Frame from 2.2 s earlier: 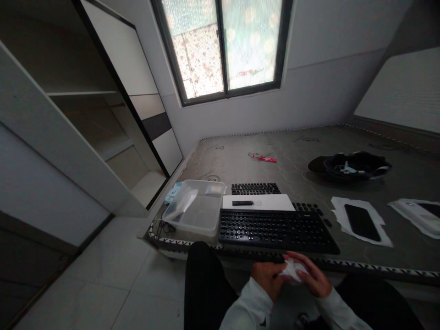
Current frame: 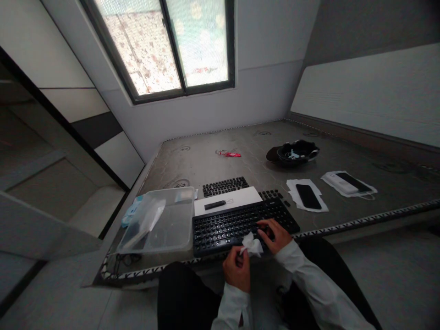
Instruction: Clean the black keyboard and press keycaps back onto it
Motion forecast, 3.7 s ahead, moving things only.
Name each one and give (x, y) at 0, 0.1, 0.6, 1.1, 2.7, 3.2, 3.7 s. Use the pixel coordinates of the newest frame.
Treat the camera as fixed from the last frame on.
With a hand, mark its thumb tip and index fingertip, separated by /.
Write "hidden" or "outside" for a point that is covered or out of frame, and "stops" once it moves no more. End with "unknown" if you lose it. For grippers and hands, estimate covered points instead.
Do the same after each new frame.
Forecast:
crumpled white wipe: (252, 245) (249, 245) (232, 242) (223, 238) (189, 263) (198, 248) (199, 251)
black keycap puller tool: (218, 204) (218, 204) (217, 205) (241, 184) hidden hidden (313, 233)
left hand: (246, 250)/(247, 252) (242, 250)/(243, 251) (226, 248)/(229, 250) (216, 243)/(218, 245) (184, 271)/(182, 274) (194, 253)/(193, 257) (194, 257)/(193, 260)
right hand: (260, 230)/(257, 224) (251, 220)/(249, 215) (226, 207)/(224, 201) (252, 188)/(255, 184) unknown

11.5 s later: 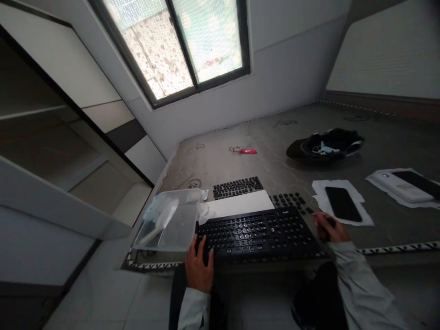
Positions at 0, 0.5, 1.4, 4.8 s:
black keycap puller tool: (325, 229) (328, 248) (308, 240) (310, 204)
black keyboard: (256, 235) (249, 243) (233, 234) (241, 228)
left hand: (210, 250)/(205, 236) (208, 263)/(193, 250) (198, 257)/(183, 246) (249, 270)/(253, 274)

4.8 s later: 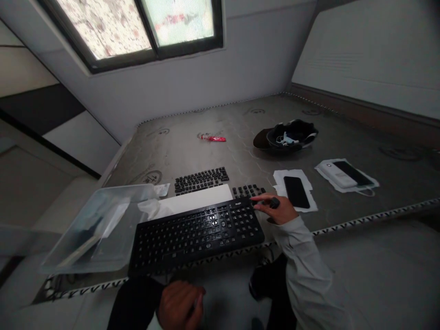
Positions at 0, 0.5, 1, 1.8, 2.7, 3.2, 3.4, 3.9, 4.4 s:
black keycap puller tool: (269, 203) (264, 208) (259, 206) stops
left hand: (199, 293)/(204, 295) (233, 222)/(236, 222) (241, 211)/(244, 203) (240, 212)/(244, 203) (240, 212)/(244, 204) (241, 212)/(244, 203) (241, 212)/(244, 203) (243, 216)/(247, 206) (243, 215)/(246, 206)

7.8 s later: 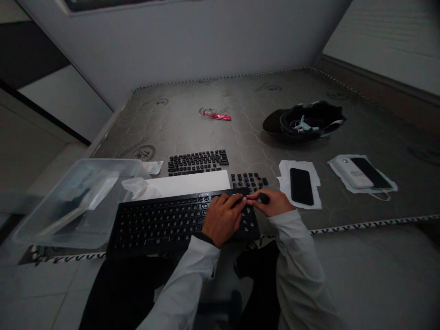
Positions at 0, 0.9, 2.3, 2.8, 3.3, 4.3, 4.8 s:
black keycap puller tool: (261, 198) (263, 197) (291, 196) (277, 203) (293, 191) (276, 182) (252, 156)
left hand: (241, 212)/(248, 200) (240, 214)/(249, 201) (237, 210)/(242, 194) (237, 209)/(243, 194) (237, 209)/(242, 194) stops
right hand: (248, 200)/(248, 198) (248, 199)/(252, 198) (295, 179)/(282, 185) (269, 198)/(265, 200) (281, 187)/(278, 185) (276, 172)/(277, 168) (253, 159)/(250, 156)

